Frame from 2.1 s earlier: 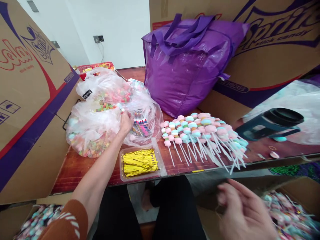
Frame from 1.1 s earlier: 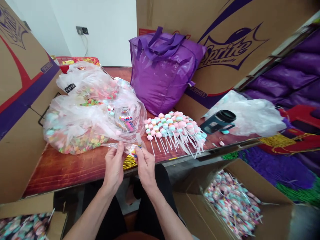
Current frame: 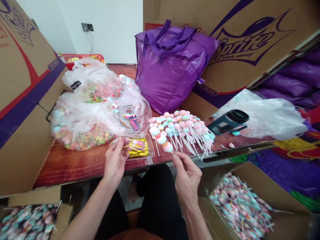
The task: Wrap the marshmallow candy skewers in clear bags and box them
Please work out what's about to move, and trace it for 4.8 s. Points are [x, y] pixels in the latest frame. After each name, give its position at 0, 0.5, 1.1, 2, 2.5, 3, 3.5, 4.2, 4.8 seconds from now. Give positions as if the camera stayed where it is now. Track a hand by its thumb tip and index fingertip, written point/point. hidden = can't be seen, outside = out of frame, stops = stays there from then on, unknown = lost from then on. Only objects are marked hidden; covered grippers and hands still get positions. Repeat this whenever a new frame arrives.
clear printed candy bag: [131, 144] [131, 143] [131, 145] [133, 147] [136, 147] [135, 144] [137, 141] [134, 139] [114, 152]
pastel marshmallow skewer: [162, 139] [151, 153] [147, 152] [146, 154] [145, 153] [141, 151] [139, 144] [134, 139] [114, 150]
left hand: [124, 137]/[123, 140] [121, 135]/[121, 138] [122, 136]/[121, 139] [122, 134]/[120, 138] [127, 137]/[126, 138] [137, 141]/[137, 141] [143, 146]/[145, 148] [143, 149]/[146, 152] [120, 165]/[126, 163]
right hand: [175, 155]/[173, 154] [172, 167]/[167, 166] [166, 167]/[163, 168] [165, 172]/[162, 170] [161, 169]/[158, 169] [152, 169]/[149, 173] [145, 158]/[143, 162] [140, 157]/[140, 168] [127, 167]/[127, 178]

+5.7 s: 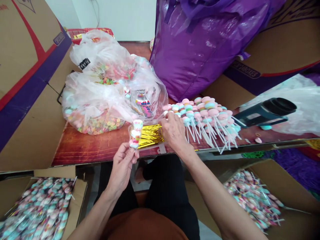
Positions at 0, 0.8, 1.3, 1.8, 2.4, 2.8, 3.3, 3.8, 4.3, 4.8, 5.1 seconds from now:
clear printed candy bag: [135, 135] [150, 125] [155, 128] [158, 133] [151, 127] [156, 124] [164, 131] hidden hidden hidden hidden
pastel marshmallow skewer: [135, 135] [150, 126] [155, 129] [158, 134] [151, 127] [156, 124] [164, 132] hidden hidden hidden hidden
gold twist tie: hidden [144, 138] [149, 142] [150, 150] [150, 147] [150, 144] [169, 151] hidden hidden hidden hidden
clear printed candy bag: hidden hidden hidden hidden hidden hidden hidden hidden [144, 115] [156, 138] [157, 136]
left hand: [135, 147]/[134, 148] [152, 141]/[145, 137] [148, 138]/[146, 144] [150, 142]/[150, 146] [151, 143]/[147, 143] [146, 133]/[152, 135] [176, 151]/[175, 161] [140, 100]/[139, 96] [149, 110]/[143, 112] [157, 132]/[151, 129] [155, 130]/[151, 130]
right hand: [164, 124]/[162, 123] [155, 139]/[154, 139] [150, 143]/[149, 147] [153, 147]/[151, 146] [155, 148]/[145, 145] [156, 141]/[153, 146] [167, 156]/[162, 161] [252, 174]/[241, 171] [155, 130]/[153, 127] [161, 139]/[159, 146] [169, 137]/[165, 148]

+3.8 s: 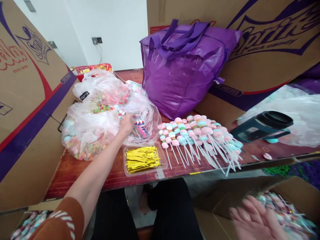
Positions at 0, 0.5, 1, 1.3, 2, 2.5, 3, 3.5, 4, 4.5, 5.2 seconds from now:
clear printed candy bag: hidden [136, 139] [146, 165] [148, 163] [139, 150] [143, 152] [143, 156] [140, 157] [141, 157] [139, 153] [131, 158]
pastel marshmallow skewer: hidden hidden hidden hidden [187, 136] [165, 161] [156, 164] [150, 166] [146, 163] [140, 156] [131, 159]
left hand: [135, 121]/[134, 119] [140, 135]/[135, 136] [146, 159]/[143, 155] [144, 157]/[143, 155] [130, 144]/[129, 146] [132, 144]/[130, 147] [133, 148]/[133, 150] [141, 154]/[141, 152] [144, 154]/[144, 152] [144, 156]/[146, 156] [146, 181]/[147, 171]
right hand: [264, 206]/[252, 200] [146, 156]/[146, 152] [152, 165]/[151, 174] [160, 163]/[158, 175] [193, 144]/[188, 144] [190, 182]/[185, 179] [177, 181]/[174, 183] [167, 184]/[165, 191] [158, 183]/[157, 190] [149, 181]/[149, 189] [145, 173]/[144, 177]

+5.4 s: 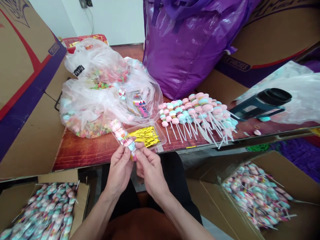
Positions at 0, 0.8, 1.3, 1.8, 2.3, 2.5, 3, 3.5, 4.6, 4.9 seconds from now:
clear printed candy bag: [123, 137] [123, 128] [141, 127] [144, 126] [149, 128] [150, 129] [142, 122] [142, 125] hidden hidden
pastel marshmallow skewer: [123, 137] [123, 129] [141, 128] [144, 127] [149, 129] [150, 130] [142, 123] [142, 126] hidden hidden
gold twist tie: hidden hidden [136, 142] [138, 139] [143, 149] [142, 147] [143, 142] [137, 147] hidden hidden
left hand: [131, 148]/[134, 141] [129, 142]/[128, 141] [137, 139]/[133, 139] [142, 140]/[140, 142] [145, 145]/[141, 148] [143, 141]/[144, 143] [142, 138]/[138, 138] [135, 131]/[142, 135] [137, 99]/[135, 96] [133, 96]/[132, 95]
right hand: [136, 149]/[138, 161] [160, 133]/[153, 131] [142, 145]/[141, 149] [142, 142]/[143, 146] [143, 146]/[144, 148] [146, 144]/[145, 145] [149, 144]/[139, 140] [145, 142]/[141, 145] [250, 175]/[253, 179] [214, 154]/[216, 151]

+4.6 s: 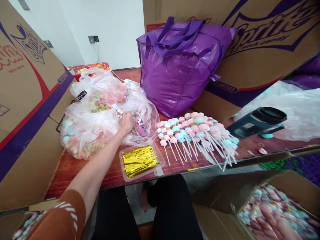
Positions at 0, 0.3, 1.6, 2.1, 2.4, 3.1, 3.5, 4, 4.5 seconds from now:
clear printed candy bag: hidden [134, 121] [140, 156] [133, 149] [135, 148] [135, 155] [137, 157] [139, 158] [134, 154]
pastel marshmallow skewer: hidden hidden hidden [182, 134] [156, 158] [152, 164] [152, 166] [151, 164] [141, 160]
left hand: [135, 119]/[133, 116] [131, 116]/[130, 116] [135, 152]/[131, 154] [123, 142]/[123, 147] [121, 143]/[123, 148] [121, 146]/[122, 149] [121, 146]/[121, 150] [130, 149]/[130, 150] [137, 153]/[136, 151]
right hand: [264, 206]/[268, 212] [215, 181]/[218, 177] [164, 153]/[164, 166] [187, 148]/[183, 148] [177, 179]/[173, 179] [173, 183]/[169, 184] [171, 183]/[171, 188] [168, 181]/[167, 184] [157, 177]/[152, 179]

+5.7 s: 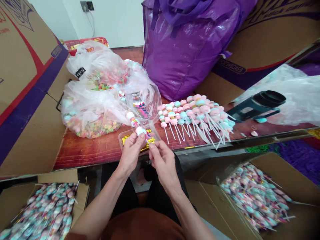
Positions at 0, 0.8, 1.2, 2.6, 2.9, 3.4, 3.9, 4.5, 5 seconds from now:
clear printed candy bag: [137, 125] [107, 138] [111, 134] [127, 120] [138, 124] [140, 126] [142, 128] [139, 127] [137, 151]
pastel marshmallow skewer: [136, 125] [107, 139] [111, 135] [127, 121] [138, 125] [141, 127] [142, 128] [139, 127] [137, 149]
gold twist tie: hidden hidden hidden [144, 134] [134, 138] [136, 141] [138, 142] [140, 145] [138, 129]
left hand: [149, 135]/[150, 133] [118, 152]/[120, 152] [119, 145]/[121, 148] [127, 132]/[124, 133] [135, 136]/[131, 137] [137, 137]/[134, 141] [138, 139]/[138, 140] [138, 140]/[135, 140] [115, 126]/[132, 139]

